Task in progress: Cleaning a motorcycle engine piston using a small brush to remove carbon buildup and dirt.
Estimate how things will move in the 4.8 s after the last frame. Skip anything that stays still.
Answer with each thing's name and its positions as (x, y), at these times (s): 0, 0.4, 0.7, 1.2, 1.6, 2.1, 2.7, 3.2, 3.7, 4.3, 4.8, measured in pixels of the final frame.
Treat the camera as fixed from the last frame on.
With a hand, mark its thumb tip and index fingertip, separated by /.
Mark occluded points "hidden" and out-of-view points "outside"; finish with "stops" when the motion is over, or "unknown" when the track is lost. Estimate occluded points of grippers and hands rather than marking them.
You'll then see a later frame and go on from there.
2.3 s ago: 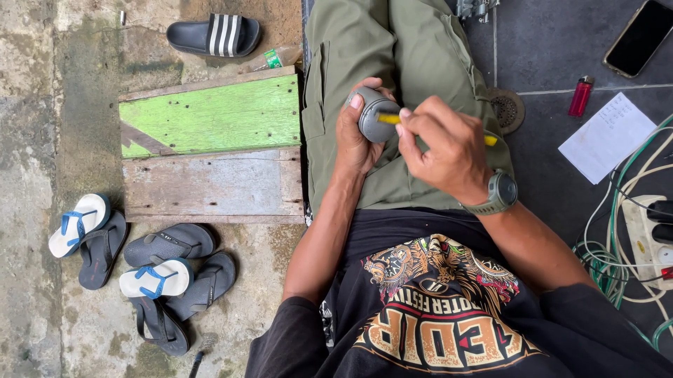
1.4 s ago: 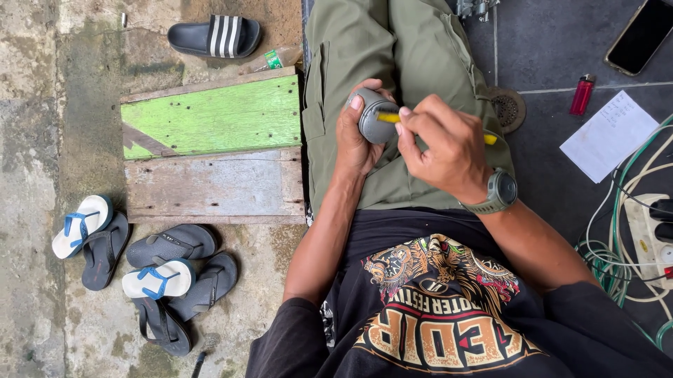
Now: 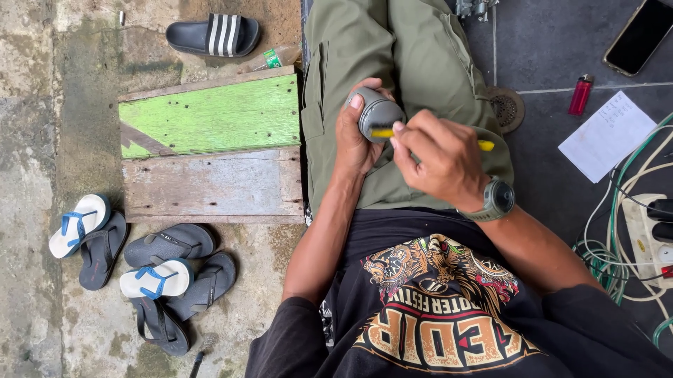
left hand: (358, 98)/(376, 83) (357, 98)/(375, 82) (357, 98)/(376, 81) (358, 97)/(376, 82) (357, 97)/(375, 82) (357, 96)/(375, 81) (353, 92)/(375, 76) (344, 95)/(369, 81) (350, 96)/(373, 82) stops

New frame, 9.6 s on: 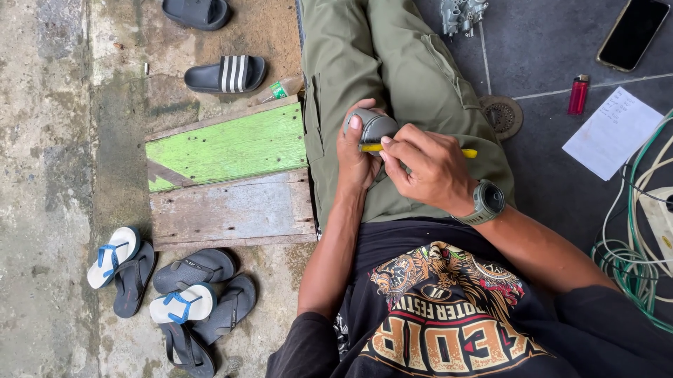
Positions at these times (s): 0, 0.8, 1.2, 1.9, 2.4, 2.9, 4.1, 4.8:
left hand: (355, 121)/(369, 103) (349, 120)/(366, 102) (343, 119)/(366, 101) (340, 118)/(364, 102) (343, 117)/(366, 101) (332, 118)/(360, 102) (340, 120)/(363, 102) (345, 121)/(367, 102)
right hand: (385, 144)/(391, 157) (383, 143)/(389, 153) (385, 144)/(386, 150) (385, 145)/(372, 149) (389, 148)/(372, 151) (395, 152)/(377, 153) (400, 146)/(383, 149) (399, 147)/(378, 149)

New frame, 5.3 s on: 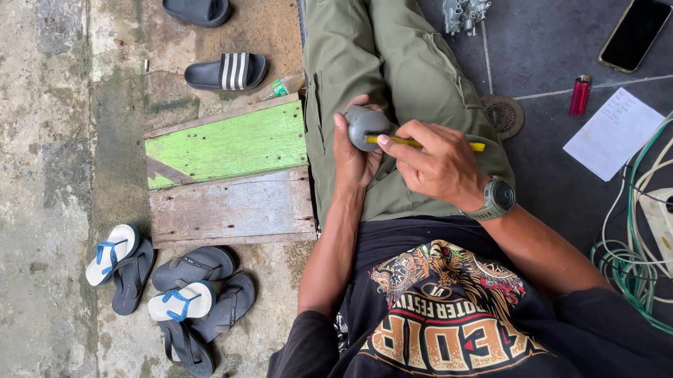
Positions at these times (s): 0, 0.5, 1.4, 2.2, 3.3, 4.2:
left hand: (337, 118)/(365, 100) (335, 119)/(362, 100) (337, 127)/(349, 96) (326, 126)/(349, 103) (338, 120)/(356, 98) (338, 117)/(358, 100)

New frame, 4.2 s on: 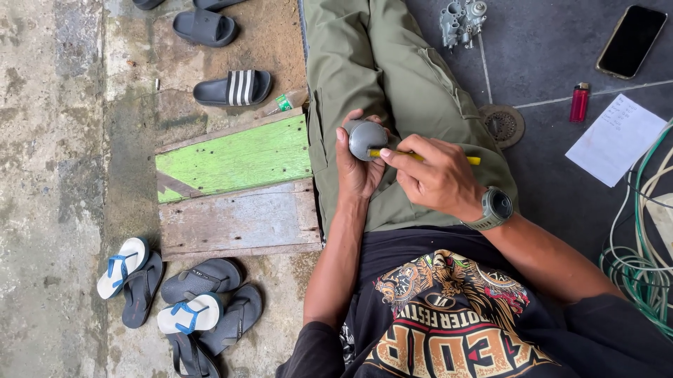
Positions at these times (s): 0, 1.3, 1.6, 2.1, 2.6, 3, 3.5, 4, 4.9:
small yellow brush: (425, 156) (425, 154) (427, 150) (429, 152) (421, 158) (442, 124) (440, 126) (433, 135) (429, 135)
left hand: (340, 130)/(359, 113) (337, 131)/(360, 114) (337, 131)/(361, 114) (340, 133)/(363, 115) (343, 131)/(360, 113) (355, 146)/(365, 113) (338, 142)/(361, 104) (345, 135)/(371, 103) (353, 135)/(371, 106)
right hand: (401, 157)/(384, 160) (403, 154)/(389, 156) (405, 150)/(391, 152) (407, 151)/(392, 151) (396, 159)/(384, 163) (431, 128)/(413, 123) (424, 128)/(412, 119) (406, 143)/(395, 143) (403, 144)/(392, 147)

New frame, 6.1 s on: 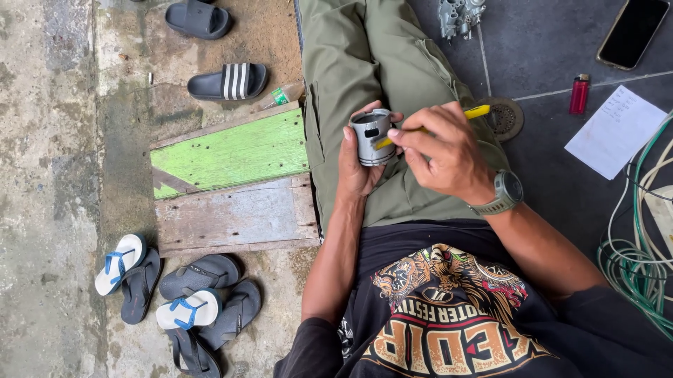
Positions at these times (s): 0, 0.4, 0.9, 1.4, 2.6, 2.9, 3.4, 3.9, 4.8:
gray metal piston: (373, 138) (376, 138) (378, 141) (377, 142) (375, 148) (374, 152) (369, 148) (362, 143) (362, 141)
small yellow brush: (431, 127) (434, 125) (444, 121) (436, 132) (449, 126) (451, 128) (440, 127) (427, 139) (421, 140)
left hand: (345, 129)/(376, 103) (349, 129)/(382, 105) (353, 130)/(387, 109) (352, 129)/(387, 108) (347, 137)/(381, 112) (347, 142)/(380, 117) (341, 137)/(375, 114) (332, 133)/(370, 111) (332, 135)/(369, 107)
right hand: (404, 136)/(393, 141) (407, 135)/(395, 138) (417, 129)/(405, 130) (407, 142)/(396, 146) (416, 136)/(405, 140) (418, 137)/(410, 145) (407, 139)/(401, 147) (397, 151)/(391, 160) (392, 151)/(386, 158)

